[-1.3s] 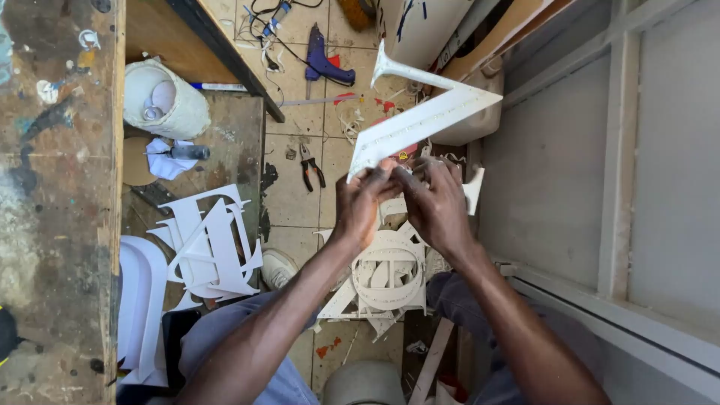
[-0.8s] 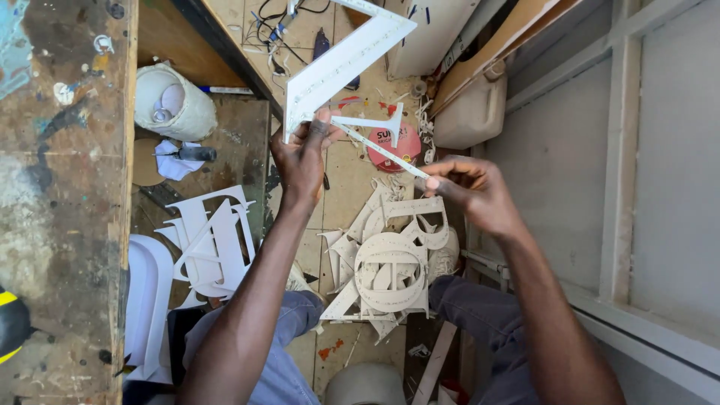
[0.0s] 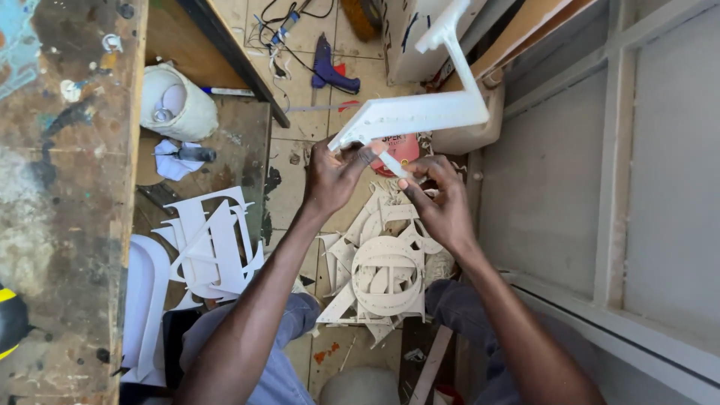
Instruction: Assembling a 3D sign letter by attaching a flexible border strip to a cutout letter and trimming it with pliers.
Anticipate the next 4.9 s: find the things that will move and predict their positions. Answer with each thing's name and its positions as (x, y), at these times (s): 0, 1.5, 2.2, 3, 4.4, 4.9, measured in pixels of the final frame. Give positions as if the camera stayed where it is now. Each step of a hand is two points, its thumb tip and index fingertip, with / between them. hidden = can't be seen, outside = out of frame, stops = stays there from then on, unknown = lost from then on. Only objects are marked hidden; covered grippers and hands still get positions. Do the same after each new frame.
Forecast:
white cutout letter N: (419, 113) (400, 96) (409, 100) (413, 101) (386, 91) (386, 110)
flexible white LED strip: (391, 163) (387, 155) (389, 157) (402, 165) (405, 166) (410, 174)
left hand: (363, 152)/(359, 150) (356, 125)/(365, 127) (361, 130)/(368, 128) (391, 155)/(391, 149) (394, 157)/(396, 154) (393, 175)/(379, 186)
right hand: (399, 182)/(405, 167) (412, 174)/(427, 161) (414, 176)/(416, 160) (419, 175)/(417, 167) (420, 172)/(437, 144) (428, 182)/(426, 187)

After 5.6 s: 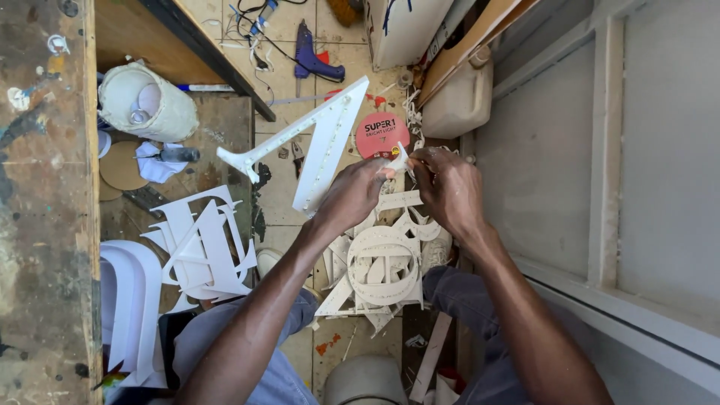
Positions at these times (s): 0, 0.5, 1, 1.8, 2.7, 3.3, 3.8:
white cutout letter N: (330, 144) (324, 137) (321, 142) (335, 139) (314, 146) (307, 155) (304, 166)
flexible white LED strip: (405, 161) (415, 161) (402, 161) (396, 167) (396, 168) (390, 161) (391, 158)
left hand: (387, 175)/(397, 168) (381, 168)/(393, 161) (389, 170)/(399, 165) (384, 179)/(392, 175) (381, 169)/(386, 164) (387, 162)/(390, 165) (384, 163)/(380, 155)
right hand: (413, 165)/(410, 156) (411, 168)/(409, 166) (406, 168)/(404, 166) (403, 173)/(403, 176) (410, 167)/(404, 166) (401, 171)/(390, 166) (400, 167)/(393, 155)

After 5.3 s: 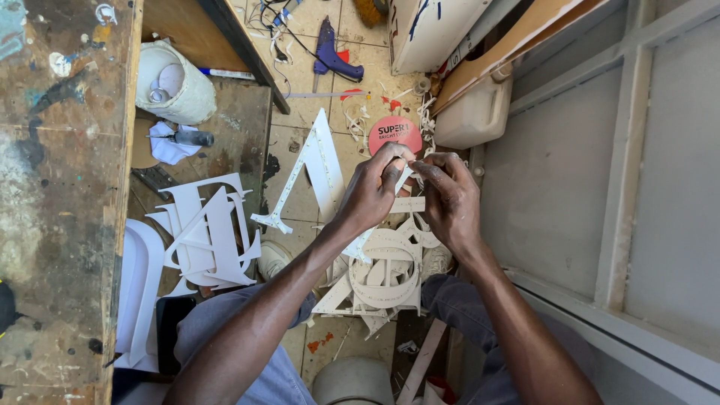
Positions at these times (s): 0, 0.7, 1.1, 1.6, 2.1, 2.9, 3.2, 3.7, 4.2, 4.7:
white cutout letter N: (326, 174) (327, 173) (330, 172) (333, 171) (331, 172) (327, 174) (327, 170) (312, 154) (318, 178) (320, 204)
left hand: (397, 158)/(411, 155) (401, 162)/(411, 149) (403, 169)/(414, 159) (401, 167)/(406, 139) (407, 165)/(420, 146) (414, 164)/(416, 157) (407, 161)/(406, 152) (396, 157)/(399, 132) (413, 166)/(401, 129) (399, 170)/(406, 154)
right hand: (430, 173)/(408, 170) (428, 177)/(406, 169) (428, 180)/(411, 171) (429, 179)/(414, 178) (431, 176)/(415, 175) (422, 170)/(421, 167) (415, 174)/(415, 164) (417, 175)/(418, 169) (419, 172)/(422, 174) (414, 181)/(416, 176)

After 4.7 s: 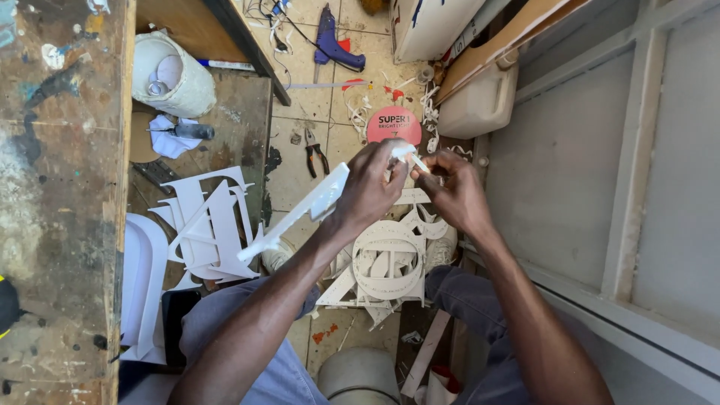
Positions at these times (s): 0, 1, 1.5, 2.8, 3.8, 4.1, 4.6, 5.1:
white cutout letter N: (321, 197) (239, 164) (296, 227) (304, 200) (307, 209) (310, 212) (320, 227) (335, 235)
black and orange pliers: (315, 152) (315, 152) (315, 152) (410, 244) (404, 197) (403, 196) (410, 193) (424, 189)
red LED strip reel: (394, 127) (433, 169) (429, 189) stops
flexible white LED strip: (417, 161) (407, 131) (353, 183) (394, 166) (418, 174) (427, 177) (441, 192) (444, 186)
left hand: (401, 161)/(407, 145) (321, 113)/(331, 101) (337, 191)/(337, 178) (376, 167)/(385, 158) (387, 171)/(391, 166) (390, 175)/(397, 171) (398, 180)/(404, 169) (413, 180)/(424, 168)
right hand: (416, 172)/(418, 167) (476, 168)/(480, 163) (397, 177)/(394, 164) (406, 242)/(385, 212) (394, 212)/(396, 184) (390, 215)/(392, 187) (398, 217)/(405, 187) (405, 216)/(416, 178)

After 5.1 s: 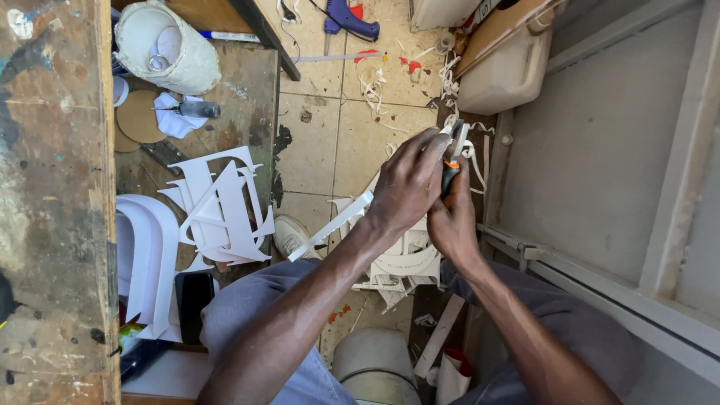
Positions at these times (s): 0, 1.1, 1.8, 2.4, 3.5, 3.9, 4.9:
white cutout letter N: (349, 214) (353, 210) (349, 201) (354, 183) (353, 176) stops
black and orange pliers: (452, 161) (458, 156) (480, 150) (554, 132) (528, 138) (528, 140) (518, 138)
left hand: (436, 153)/(449, 138) (444, 146)/(455, 135) (448, 147)/(457, 136) (456, 150)/(458, 139) (458, 149)/(460, 138) (455, 152)/(453, 147) (448, 153)/(440, 146)
right hand: (427, 193)/(440, 150) (439, 185)/(444, 153) (445, 168)/(453, 153) (472, 146)/(508, 117) (467, 154)/(484, 123) stops

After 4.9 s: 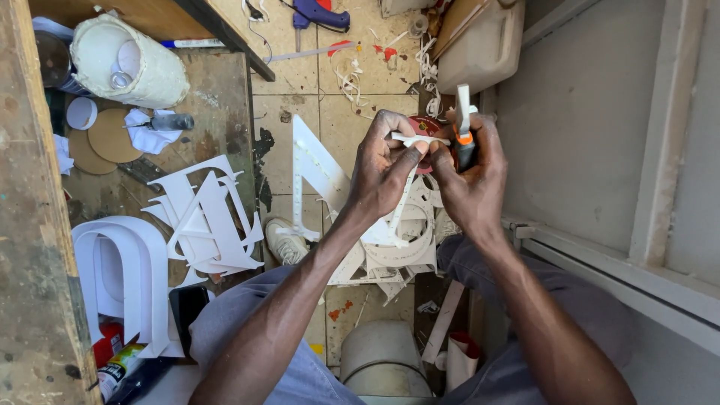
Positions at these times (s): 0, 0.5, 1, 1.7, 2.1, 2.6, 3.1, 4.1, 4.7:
white cutout letter N: (326, 178) (311, 165) (375, 241) (376, 227) (376, 227) (376, 227) (376, 227) (376, 227) hidden
black and orange pliers: (464, 133) (470, 131) (460, 154) (479, 227) (440, 168) (391, 55) stops
red LED strip reel: (424, 137) (424, 137) (424, 137) (424, 137) (424, 137) (381, 136) (396, 133) (412, 177) hidden
flexible white LED strip: hidden hidden (401, 241) (350, 151) (313, 100) (305, 99) (288, 174) (515, 172) (427, 324)
left hand: (421, 144)/(412, 137) (416, 148)/(404, 126) (413, 199)/(409, 194) (329, 109)/(346, 107) (321, 119)/(331, 123) (325, 109)/(358, 115) (254, 133)/(300, 138) (393, 126)/(398, 152) (301, 238)/(330, 278)
right hand: (438, 144)/(450, 112) (428, 148)/(440, 119) (432, 156)/(443, 130) (450, 197)/(432, 178) (425, 165)/(428, 161) (385, 154)/(370, 128) (392, 152)/(389, 146) (432, 140)/(437, 110) (379, 108)/(380, 91)

